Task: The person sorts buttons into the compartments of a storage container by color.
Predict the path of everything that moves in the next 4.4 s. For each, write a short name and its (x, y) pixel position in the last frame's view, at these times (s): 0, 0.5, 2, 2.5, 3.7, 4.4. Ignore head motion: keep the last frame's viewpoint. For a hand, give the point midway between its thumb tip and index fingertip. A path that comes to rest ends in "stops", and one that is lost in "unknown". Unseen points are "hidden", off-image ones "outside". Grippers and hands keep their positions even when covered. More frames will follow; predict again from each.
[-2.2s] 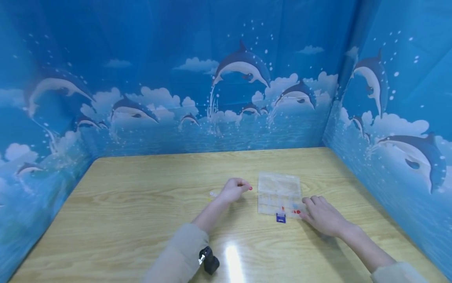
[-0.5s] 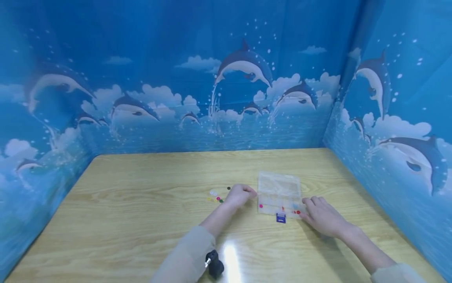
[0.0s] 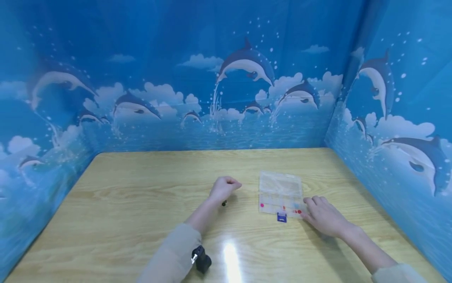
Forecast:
left hand: (239, 185) (226, 185) (217, 197) (216, 198) (216, 199) (217, 191)

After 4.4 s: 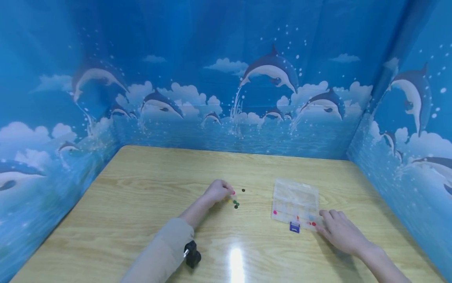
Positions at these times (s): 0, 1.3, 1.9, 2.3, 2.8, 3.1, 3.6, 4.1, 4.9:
pink button: (233, 193) (260, 199) (272, 205) (276, 209) stops
left hand: (232, 193) (259, 199) (271, 205) (275, 208) (279, 211) (276, 208) (264, 199) (247, 191) (230, 188)

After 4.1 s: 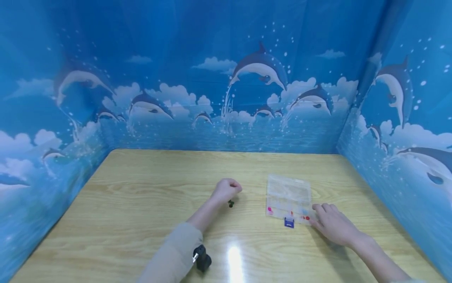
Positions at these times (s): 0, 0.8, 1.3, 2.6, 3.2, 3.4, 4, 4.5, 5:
white button: (224, 194) (224, 194) (224, 194) (224, 194) (223, 195) (223, 194) (228, 193) (240, 192) (253, 192)
left hand: (241, 190) (223, 188) (222, 190) (224, 195) (222, 194) (221, 193) (226, 190) (238, 191) (252, 192)

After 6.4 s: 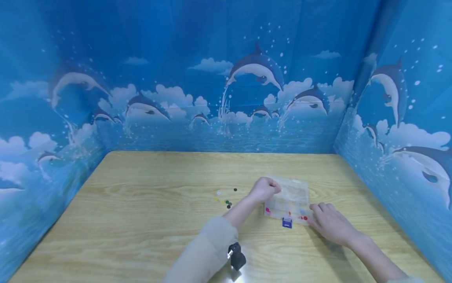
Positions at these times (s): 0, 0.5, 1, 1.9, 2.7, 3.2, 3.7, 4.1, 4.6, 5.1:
white button: (281, 191) (288, 194) (293, 198) (294, 202) (290, 206) stops
left hand: (280, 190) (287, 193) (293, 196) (294, 198) (281, 190) (270, 187) (257, 184) (249, 182) (238, 182) (229, 182)

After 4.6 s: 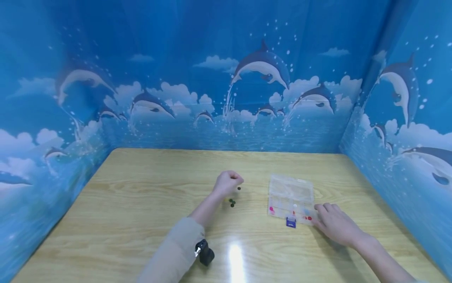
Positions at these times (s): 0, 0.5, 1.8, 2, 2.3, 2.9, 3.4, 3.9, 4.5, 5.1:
white button: (222, 191) (222, 191) (222, 191) (222, 192) (223, 191) (223, 192) (223, 191) (223, 191) (225, 189) (241, 188)
left hand: (242, 181) (233, 181) (221, 189) (220, 190) (220, 191) (220, 192) (220, 192) (220, 191) (222, 189) (240, 188)

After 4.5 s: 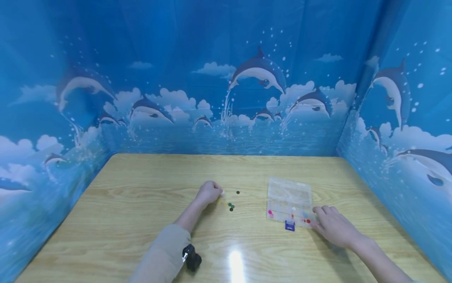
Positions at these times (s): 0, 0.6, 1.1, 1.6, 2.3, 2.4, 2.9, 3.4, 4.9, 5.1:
white button: (223, 193) (239, 191) (249, 193) (261, 194) (278, 196) (280, 196) (288, 200) (294, 201) (293, 208) (293, 208)
left hand: (221, 193) (238, 191) (248, 193) (260, 194) (276, 197) (279, 197) (285, 199) (292, 200) (293, 201) (290, 198)

